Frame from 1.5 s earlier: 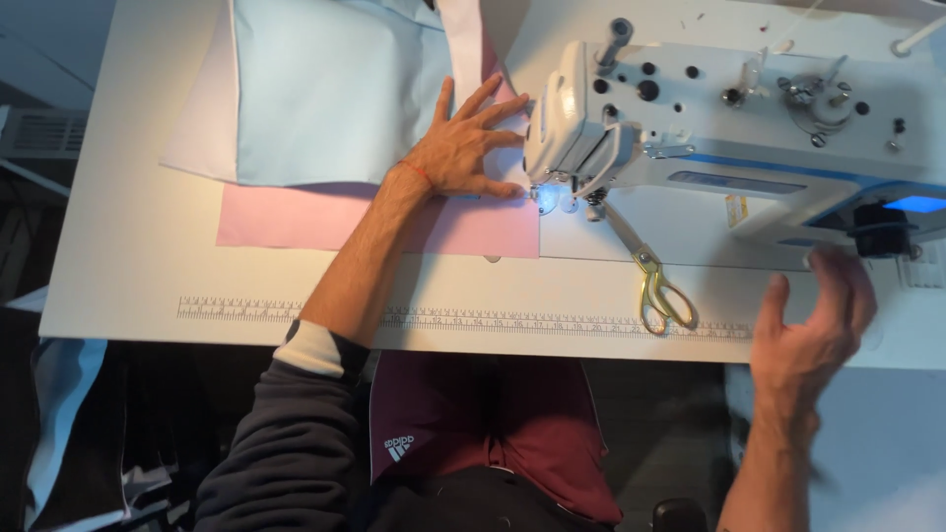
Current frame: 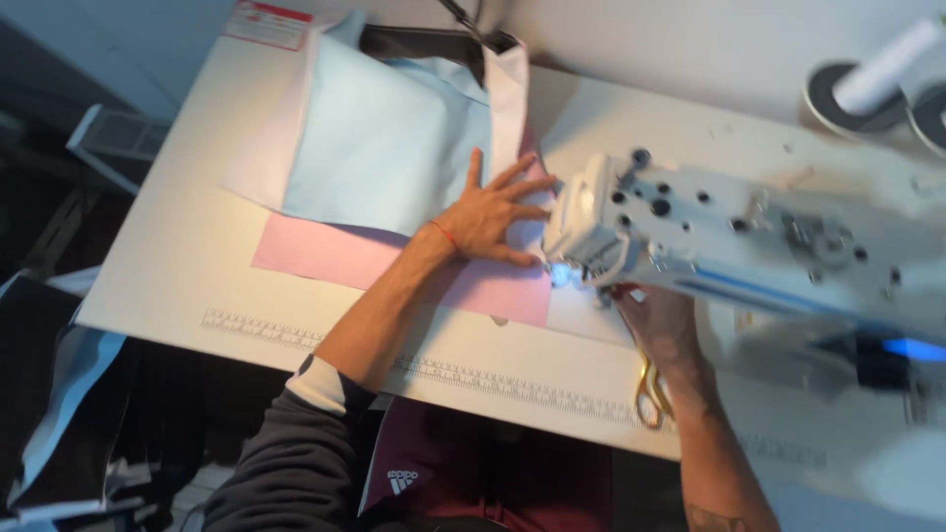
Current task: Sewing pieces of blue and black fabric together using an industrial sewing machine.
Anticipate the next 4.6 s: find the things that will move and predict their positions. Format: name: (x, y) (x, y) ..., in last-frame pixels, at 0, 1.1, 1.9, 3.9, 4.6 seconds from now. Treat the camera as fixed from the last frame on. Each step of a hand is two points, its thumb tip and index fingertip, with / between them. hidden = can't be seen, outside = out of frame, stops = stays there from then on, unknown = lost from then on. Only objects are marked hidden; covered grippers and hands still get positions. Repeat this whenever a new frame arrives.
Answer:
light blue, pink and black fabric bag: (392, 166) (268, 274) (206, 319) (232, 340) (225, 292)
gold-handled scissors: (647, 369) (659, 420) (400, 475) (638, 352) (666, 358)
left hand: (533, 267)/(545, 218) (437, 316)/(425, 269) (348, 317)/(336, 299) (300, 400)/(313, 363) (385, 224)/(350, 178)
right hand: (609, 297)/(610, 279) (697, 430)/(692, 392) (498, 408)/(461, 447) (649, 366)/(644, 353) (658, 392)/(663, 369)

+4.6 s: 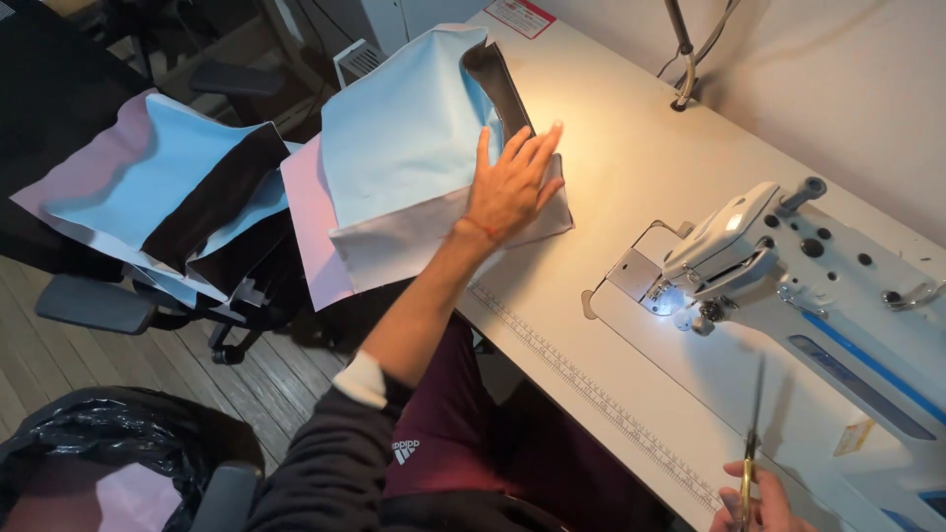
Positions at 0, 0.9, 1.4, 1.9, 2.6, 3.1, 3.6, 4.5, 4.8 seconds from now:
light blue, pink and black fabric bag: (421, 170) (443, 121) (410, 139) (293, 264) (82, 441) outside outside outside outside
gold-handled scissors: (749, 451) (755, 428) (758, 398) stops
left hand: (557, 180)/(554, 128) (471, 209)/(460, 177) (457, 190)/(461, 184) (226, 233)/(241, 229) outside outside (109, 514)/(93, 500) outside outside
right hand: (719, 488)/(735, 472) (746, 477)/(775, 454) (638, 433)/(644, 398) (377, 345)/(395, 318) (255, 385)/(233, 376) (209, 501)/(168, 509) (274, 443)/(257, 441) (187, 510)/(184, 512) (168, 526)/(164, 527)

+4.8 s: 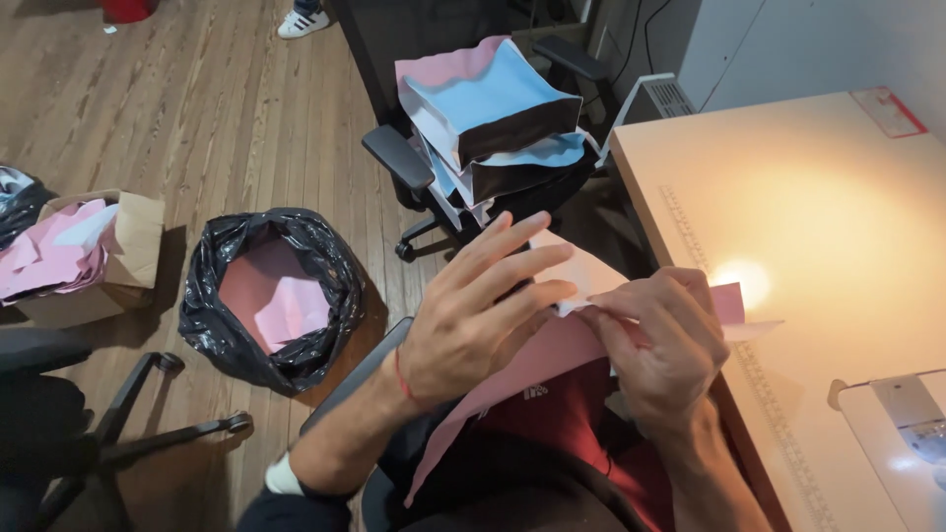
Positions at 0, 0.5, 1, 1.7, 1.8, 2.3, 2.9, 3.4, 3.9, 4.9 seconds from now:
light blue, pink and black fabric bag: (547, 340) (588, 331) (560, 414) (608, 371) (609, 361) (620, 302) (651, 403) (651, 416) (657, 466) (628, 409)
left hand: (557, 318)/(559, 300) (603, 385)/(600, 383) (689, 356)/(685, 309) (594, 214)/(626, 223) (575, 210)/(611, 211) (572, 200)/(607, 132) (650, 389)/(658, 283) (650, 395)/(620, 355) (624, 443)/(598, 408) (582, 362)/(570, 341)
right hand: (583, 304)/(595, 301) (624, 338)/(607, 360) (623, 396)/(624, 371) (690, 424)/(680, 403) (711, 418)/(695, 401) (748, 369)/(751, 293) (693, 393)/(688, 317) (739, 360)/(721, 355) outside (760, 465)/(740, 394)

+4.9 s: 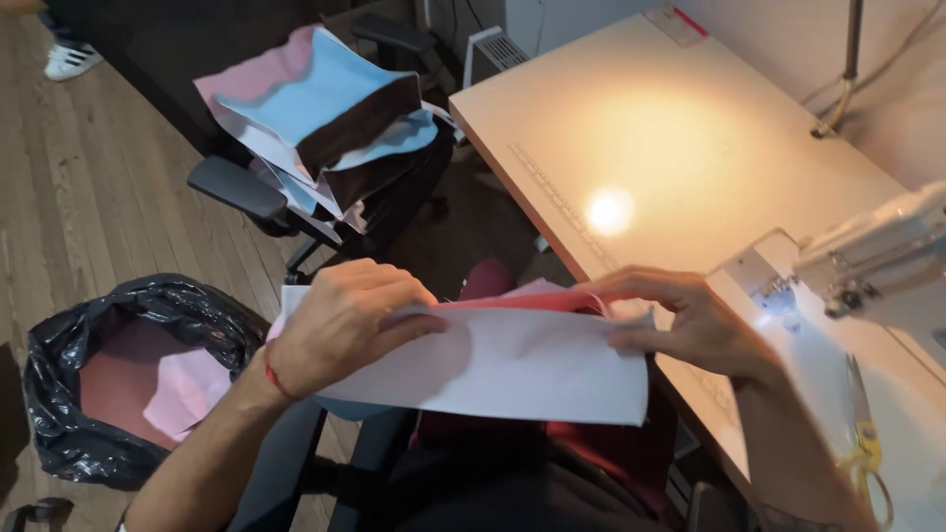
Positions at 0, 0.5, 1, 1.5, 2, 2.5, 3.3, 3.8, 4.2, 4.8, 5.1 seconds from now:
light blue, pink and black fabric bag: (495, 355) (482, 395) (472, 404) (477, 388) (486, 389) (492, 385) (511, 363) (484, 356) (469, 358) (444, 349) (437, 342)
left hand: (439, 330)/(424, 315) (408, 363)/(390, 346) (405, 385)/(384, 365) (410, 353)/(397, 336) (410, 351)/(391, 330) (412, 347)/(397, 329) (336, 313)/(324, 292) (309, 282)/(309, 270) (293, 270)/(290, 260) (288, 243)/(283, 237) (283, 242)/(279, 234)
right hand: (612, 358)/(584, 306) (614, 382)/(601, 372) (607, 403)/(598, 385) (621, 376)/(624, 354) (640, 367)/(624, 365) (613, 367)/(613, 357) (687, 325)/(689, 329) (693, 330)/(697, 334) (669, 357)/(680, 342) (653, 375)/(641, 346) (627, 364)/(622, 342)

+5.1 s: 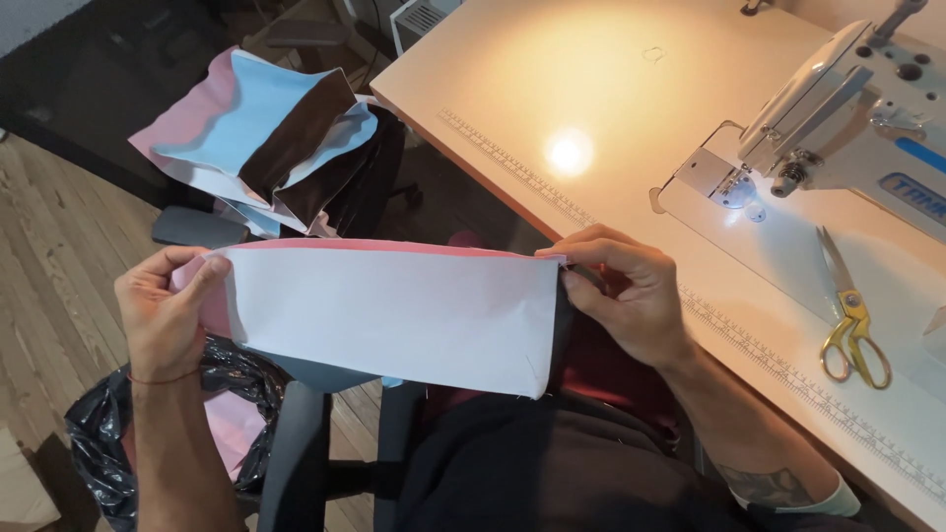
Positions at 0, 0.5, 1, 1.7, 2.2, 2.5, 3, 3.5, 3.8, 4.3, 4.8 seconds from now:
light blue, pink and black fabric bag: (384, 313) (388, 313) (397, 315) (443, 300) (360, 330) (347, 288) (370, 70) (489, 165) (514, 169) (503, 156) (501, 168)
left hand: (220, 262)/(215, 257) (226, 266)/(223, 260) (224, 271)/(219, 268) (208, 269)/(206, 257) (180, 286)/(183, 273) (160, 231)/(157, 222) outside (649, 136)/(652, 131) (673, 161)/(672, 152) (653, 163)/(686, 124) (662, 161)/(674, 149)
right hand: (563, 281)/(549, 261) (564, 264)/(550, 254) (555, 267)/(552, 264) (630, 236)/(636, 233) unknown

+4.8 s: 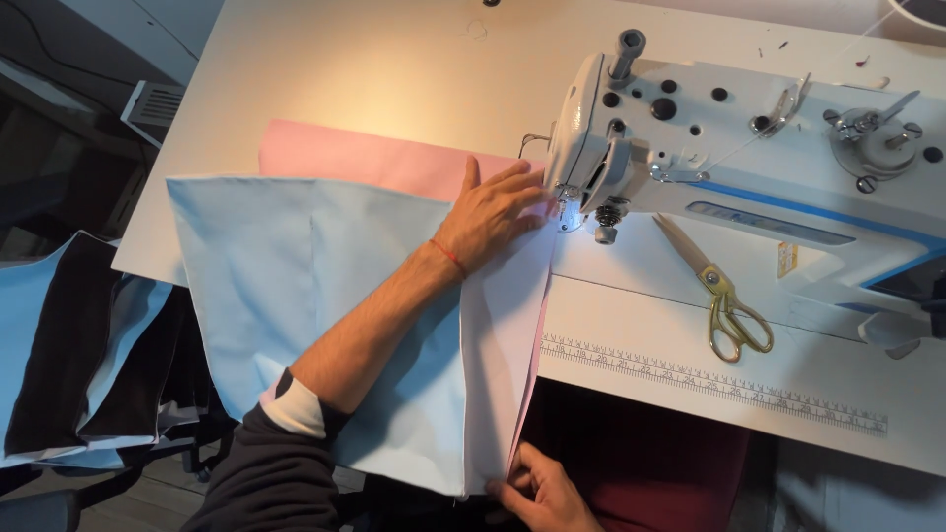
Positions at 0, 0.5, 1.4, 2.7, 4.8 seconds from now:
light blue, pink and black fabric bag: (370, 303) (367, 293) (372, 274) (375, 273) (347, 266)
left hand: (540, 221)/(546, 199) (540, 207)/(546, 192) (550, 206)/(549, 197) (552, 204)/(552, 189) (413, 208)/(411, 189)
right hand: (495, 486)/(491, 462) (496, 468)/(492, 445) (500, 432)/(502, 431) (500, 425)/(496, 426) unknown

